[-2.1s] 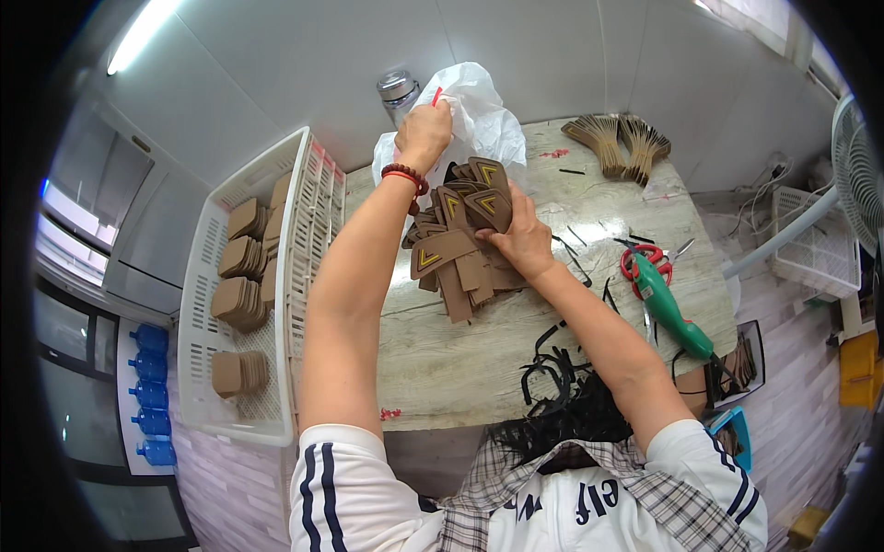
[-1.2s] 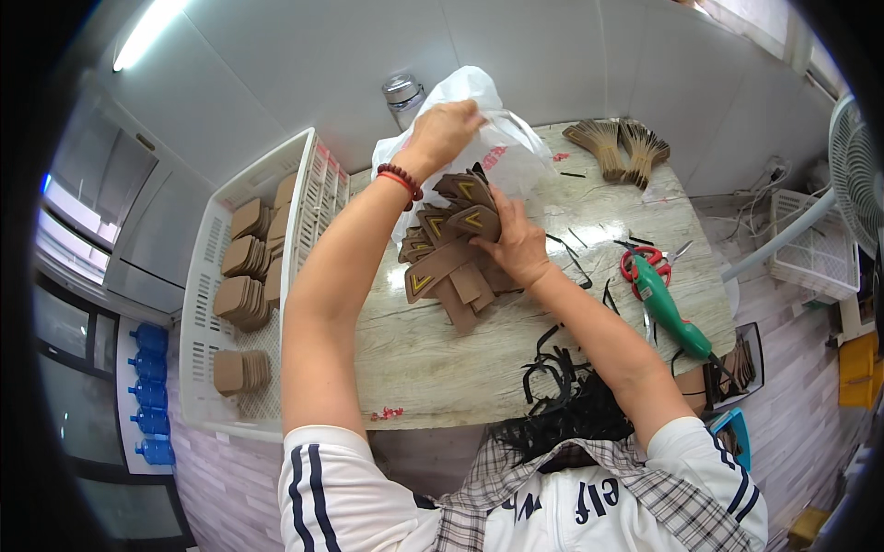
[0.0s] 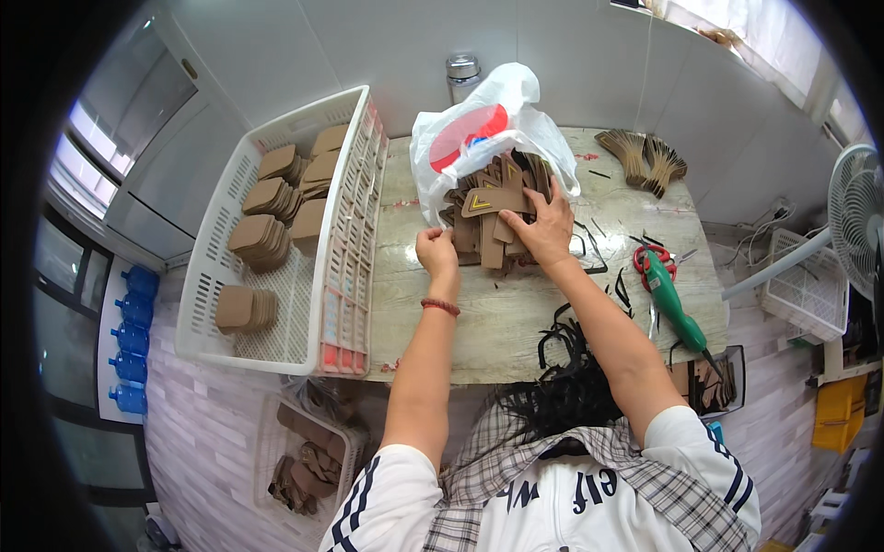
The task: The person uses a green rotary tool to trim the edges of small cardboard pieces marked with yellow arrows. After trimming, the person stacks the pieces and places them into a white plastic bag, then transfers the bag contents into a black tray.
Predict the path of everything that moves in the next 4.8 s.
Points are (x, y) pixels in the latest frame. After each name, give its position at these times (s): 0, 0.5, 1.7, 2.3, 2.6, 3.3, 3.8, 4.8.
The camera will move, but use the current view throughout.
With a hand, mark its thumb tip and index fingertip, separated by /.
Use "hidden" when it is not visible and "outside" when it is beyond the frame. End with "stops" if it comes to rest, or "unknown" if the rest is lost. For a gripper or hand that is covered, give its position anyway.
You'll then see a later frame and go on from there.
white plastic bag with red and blue logo: (490, 131) (489, 135) (490, 156) (509, 158) (509, 154) (489, 144) (541, 164) (563, 282)
pile of brown cardboard pieces with yellow arrows: (495, 214) (494, 210) (513, 220) (515, 226) (508, 222) (501, 182) (523, 204) (560, 285)
left hand: (446, 227)/(440, 230) (452, 231)/(444, 229) (517, 265)/(492, 258) (493, 248)/(482, 249) (500, 246)/(491, 249) (456, 138)/(452, 136) (425, 159)/(461, 134) (515, 357)/(537, 322)
right hand: (504, 215)/(528, 189) (508, 182)/(532, 182) (573, 227)/(578, 216) (565, 251)/(582, 215) (541, 241)/(561, 212) (530, 139)/(544, 157) (643, 107)/(613, 101) (559, 294)/(556, 287)

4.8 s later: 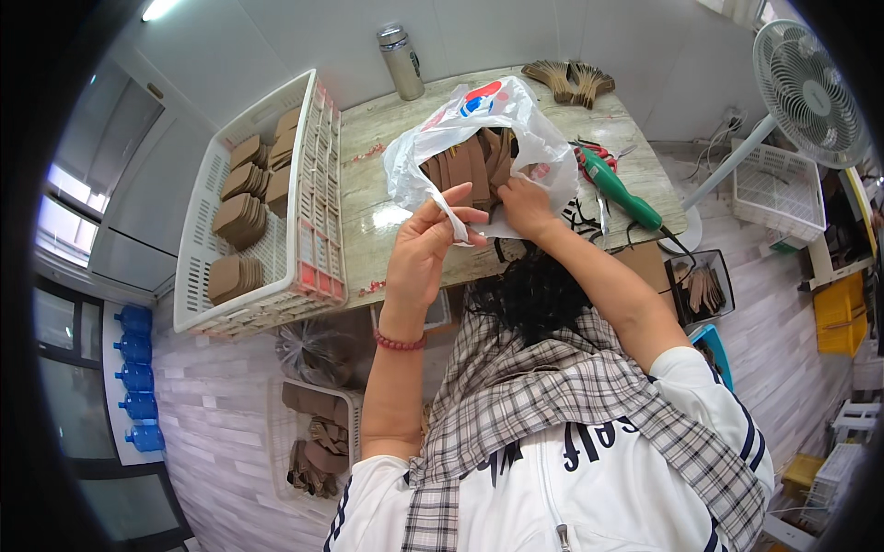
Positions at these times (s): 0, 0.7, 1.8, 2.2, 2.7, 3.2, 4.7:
brown cardboard piece with black tip: hidden (493, 131) (551, 224) (544, 238) hidden hidden hidden
left hand: (453, 219)/(467, 189) (456, 202)/(470, 170) (448, 195)/(463, 162) (455, 216)/(468, 181) (468, 228)/(476, 195) (518, 228)/(517, 207) (486, 200)/(492, 198)
right hand: (509, 201)/(504, 196) (489, 169)/(493, 155) (540, 232)/(549, 200) (513, 210)/(521, 205) (544, 191)/(546, 185) (570, 197)/(558, 186) (530, 203)/(523, 208)

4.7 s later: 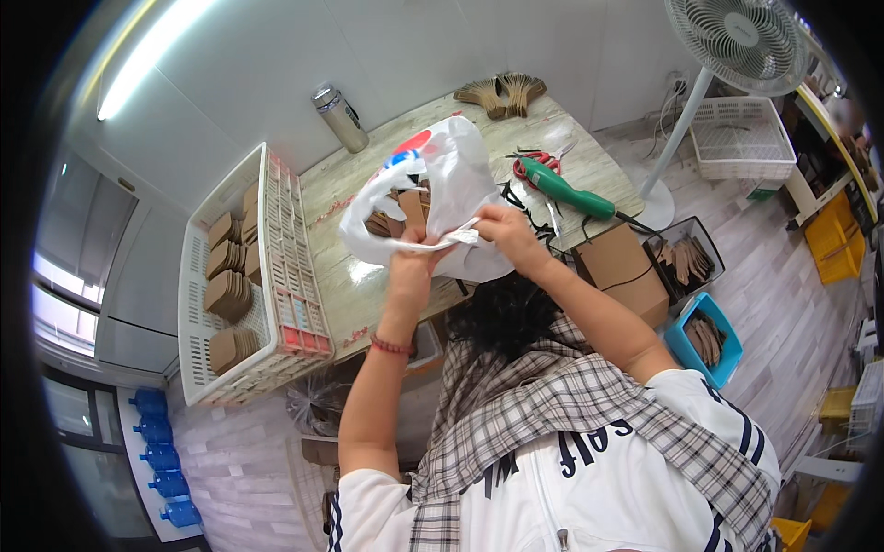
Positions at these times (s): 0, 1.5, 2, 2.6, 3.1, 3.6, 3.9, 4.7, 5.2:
white plastic bag with red and blue logo: (425, 200) (460, 204) (438, 213) (489, 197) (732, 289) (697, 404) (674, 395) (695, 402) (695, 402)
left hand: (433, 235)/(439, 231) (363, 254)/(385, 246) (346, 285)/(352, 284) (385, 170)/(391, 165) (491, 301)/(430, 244) (459, 219)/(448, 198) (503, 211)/(493, 182) (501, 221)/(477, 206) (512, 217)/(488, 200)
right hand: (476, 227)/(472, 233) (399, 271)/(400, 270) (421, 190)/(417, 193) (362, 191)/(365, 181) (731, 298)/(732, 286) (709, 408)/(710, 412) (671, 394)/(674, 401) (676, 304)/(674, 308) (671, 306)/(674, 305)

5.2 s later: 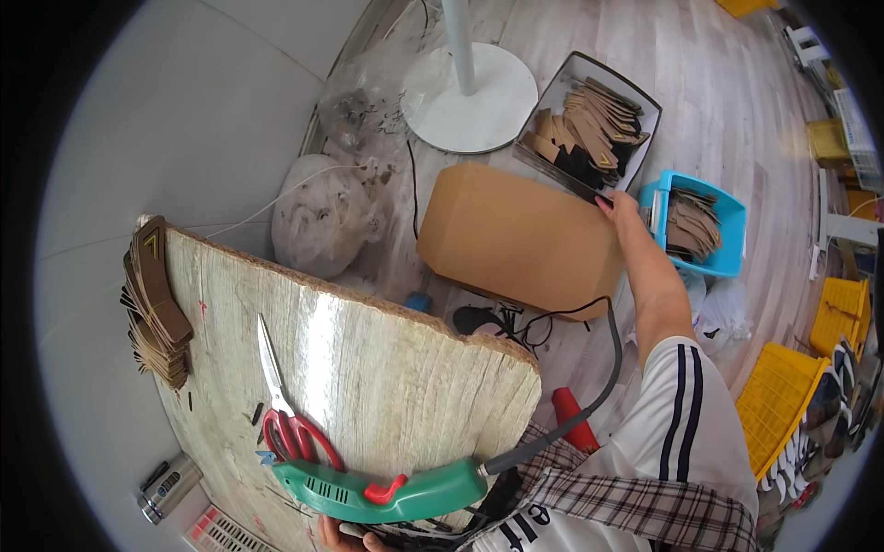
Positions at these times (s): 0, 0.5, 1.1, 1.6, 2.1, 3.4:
dark shoebox of cardboard pieces: (588, 128) (594, 122) (666, 111) (697, 148) outside (234, 485)
left hand: (368, 535)/(325, 515) (370, 536)/(327, 509) (376, 517)/(343, 507) outside outside (226, 510)/(231, 503)
right hand: (610, 196)/(612, 188) (633, 176)/(632, 170) (725, 191)/(729, 182) (878, 299)/(876, 268) (254, 508)/(240, 498) (221, 470)/(221, 442)

